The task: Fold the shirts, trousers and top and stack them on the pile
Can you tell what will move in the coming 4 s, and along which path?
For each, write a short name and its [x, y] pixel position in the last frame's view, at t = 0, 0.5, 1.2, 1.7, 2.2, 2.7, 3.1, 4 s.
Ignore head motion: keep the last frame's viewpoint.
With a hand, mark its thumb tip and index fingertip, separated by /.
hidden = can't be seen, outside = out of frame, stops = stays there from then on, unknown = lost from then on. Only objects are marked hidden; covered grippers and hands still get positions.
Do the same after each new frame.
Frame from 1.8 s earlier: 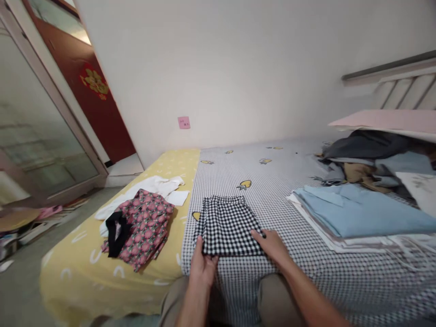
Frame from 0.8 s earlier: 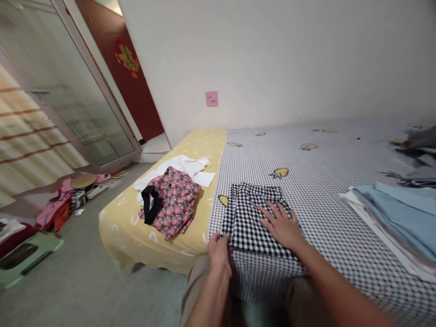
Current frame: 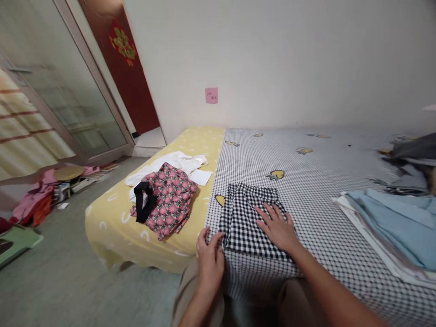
left hand: [217, 249]/[223, 234] [234, 247]/[232, 249] [229, 218]/[227, 215] [245, 206]/[243, 196] [248, 207]/[245, 196] [249, 208]/[246, 196] [249, 207]/[246, 195] [252, 209]/[246, 196]

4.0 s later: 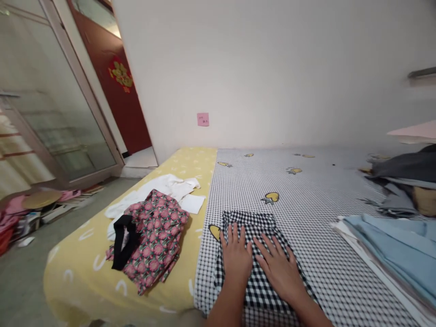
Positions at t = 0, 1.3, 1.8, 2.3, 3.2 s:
left hand: [251, 241]/[243, 225] [228, 275]/[222, 254] [226, 260]/[218, 244] [238, 228]/[227, 218] [226, 249]/[219, 233]

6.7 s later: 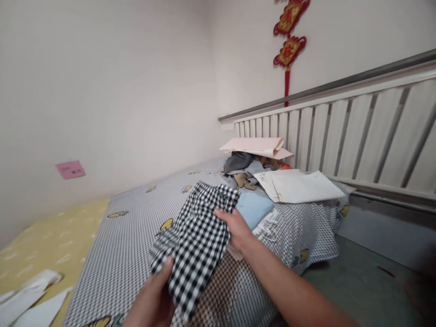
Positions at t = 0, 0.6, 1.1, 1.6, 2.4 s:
black-and-white checkered trousers: [196, 238] [236, 212] [238, 211] [238, 212] [236, 214]
left hand: [172, 259]/[170, 255] [225, 220]/[228, 228] [232, 222]/[224, 228] unknown
right hand: [214, 213]/[217, 203] [256, 201]/[260, 201] unknown

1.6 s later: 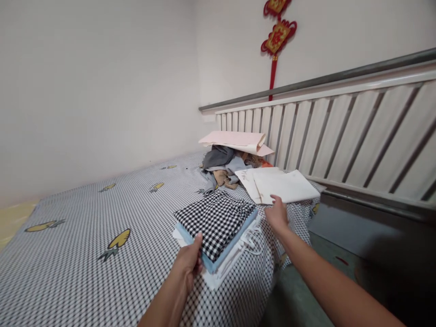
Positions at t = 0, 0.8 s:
right hand: [264, 207]/[266, 197] [226, 215]/[229, 207]

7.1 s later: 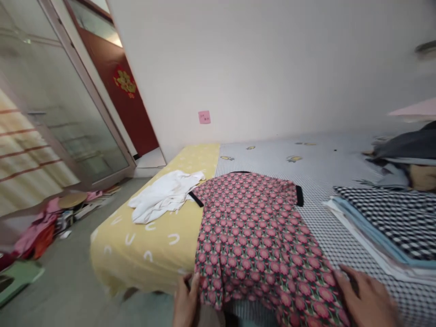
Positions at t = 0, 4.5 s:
pink floral top with black trim: [252, 232] [249, 223]
left hand: [200, 273]/[193, 274] [222, 232]/[222, 220]
right hand: [336, 271]/[337, 270] [265, 207]/[264, 198]

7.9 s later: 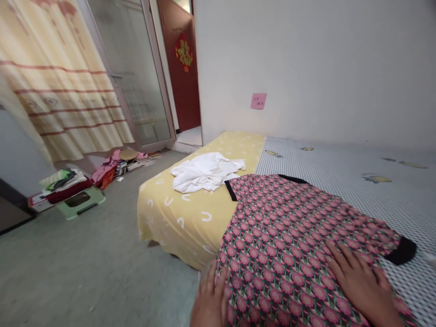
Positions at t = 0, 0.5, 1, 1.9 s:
pink floral top with black trim: [293, 245] [293, 245] [293, 245] [305, 226]
right hand: [330, 260]/[329, 244] [324, 261]/[319, 245] [325, 258]/[322, 242] [322, 254]/[320, 237]

